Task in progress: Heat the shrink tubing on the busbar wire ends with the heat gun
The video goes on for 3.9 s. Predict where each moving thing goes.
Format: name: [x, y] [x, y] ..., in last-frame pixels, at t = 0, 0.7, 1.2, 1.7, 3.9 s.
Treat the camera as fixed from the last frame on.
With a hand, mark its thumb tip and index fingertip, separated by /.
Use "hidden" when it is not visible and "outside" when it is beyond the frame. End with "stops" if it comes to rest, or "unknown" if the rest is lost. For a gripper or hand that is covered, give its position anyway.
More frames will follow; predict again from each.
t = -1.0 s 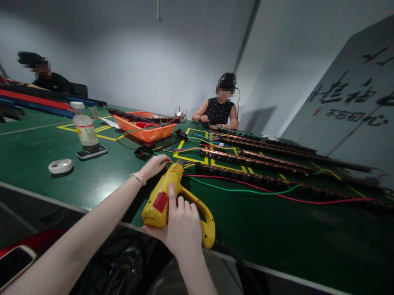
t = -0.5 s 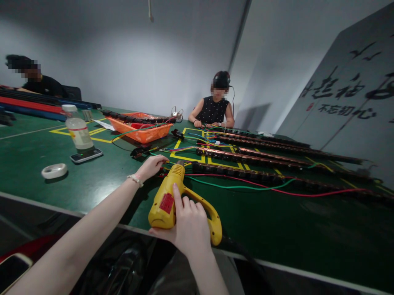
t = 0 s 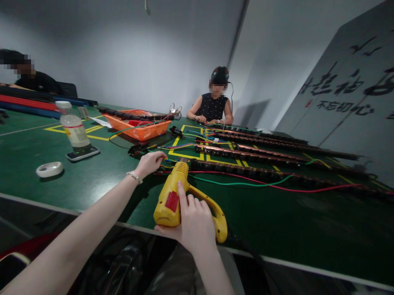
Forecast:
yellow heat gun: [177, 199] [154, 199] [169, 200] [181, 200] [182, 201]
dark busbar with long red and green wires: [277, 177] [278, 178] [278, 177] [275, 177] [267, 176]
right hand: [158, 224]/[181, 182] [128, 234]/[159, 181] [152, 230]/[173, 183] [166, 228]/[187, 185] [195, 224]/[202, 203]

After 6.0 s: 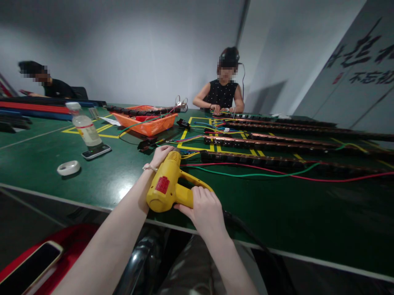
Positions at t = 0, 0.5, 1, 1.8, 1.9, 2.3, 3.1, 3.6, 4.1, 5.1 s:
yellow heat gun: [169, 184] [172, 184] [187, 185] [169, 179] [170, 180] [169, 181] [191, 188] [181, 186] [169, 182] [189, 187]
left hand: [169, 144]/[168, 142] [174, 145]/[174, 148] [174, 146]/[175, 149] [173, 143]/[173, 144] [172, 143]/[173, 143] [176, 150]/[176, 151] [174, 147]/[175, 146] stops
right hand: [175, 206]/[192, 197] [179, 204]/[196, 197] [197, 206]/[210, 202] [181, 201]/[190, 195] [181, 201]/[190, 196] [181, 203]/[191, 196] [208, 210]/[214, 200] [195, 207]/[202, 199] [182, 203]/[190, 196] [205, 209]/[211, 198]

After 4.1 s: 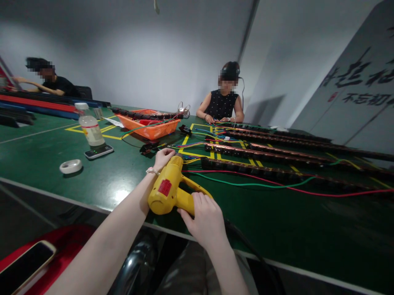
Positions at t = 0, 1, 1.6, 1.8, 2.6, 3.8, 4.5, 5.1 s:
yellow heat gun: [169, 187] [189, 193] [177, 189] [170, 187] [177, 189] [188, 192] [176, 186] [169, 186]
right hand: [182, 208]/[190, 201] [203, 215]/[210, 205] [190, 211]/[198, 204] [182, 209]/[190, 202] [189, 212]/[198, 204] [201, 216]/[210, 205] [186, 209]/[195, 200] [179, 208]/[190, 200]

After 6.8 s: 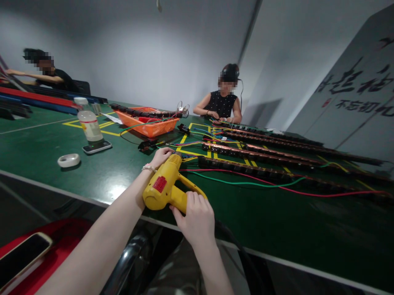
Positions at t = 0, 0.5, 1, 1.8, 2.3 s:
yellow heat gun: [165, 184] [166, 182] [185, 187] [178, 185] [166, 180]
right hand: [175, 206]/[185, 201] [175, 203]/[186, 197] [195, 208]/[204, 201] [187, 205]/[199, 202] [174, 202]/[186, 196]

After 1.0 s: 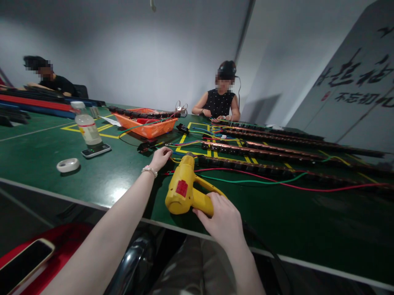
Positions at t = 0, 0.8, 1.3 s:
yellow heat gun: [185, 187] [179, 186] [166, 181]
right hand: [197, 208]/[205, 200] [188, 205]/[200, 202] [175, 202]/[187, 196]

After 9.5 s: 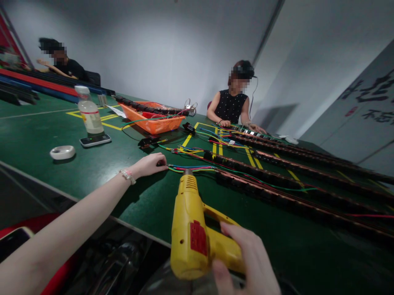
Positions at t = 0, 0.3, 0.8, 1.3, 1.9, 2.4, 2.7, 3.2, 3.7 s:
yellow heat gun: hidden [187, 226] [165, 219] [217, 221] [221, 223] [189, 221] [165, 217] [161, 219] [188, 224]
copper busbar with multicolored wires: [299, 206] [299, 206] [307, 209] stops
left hand: [169, 168]/[164, 167] [169, 165]/[164, 167] [170, 163]/[161, 168] [169, 163]/[160, 168] [171, 162]/[160, 167] [170, 159]/[161, 166] [171, 160]/[161, 167] [169, 161]/[163, 167] [168, 163]/[159, 167]

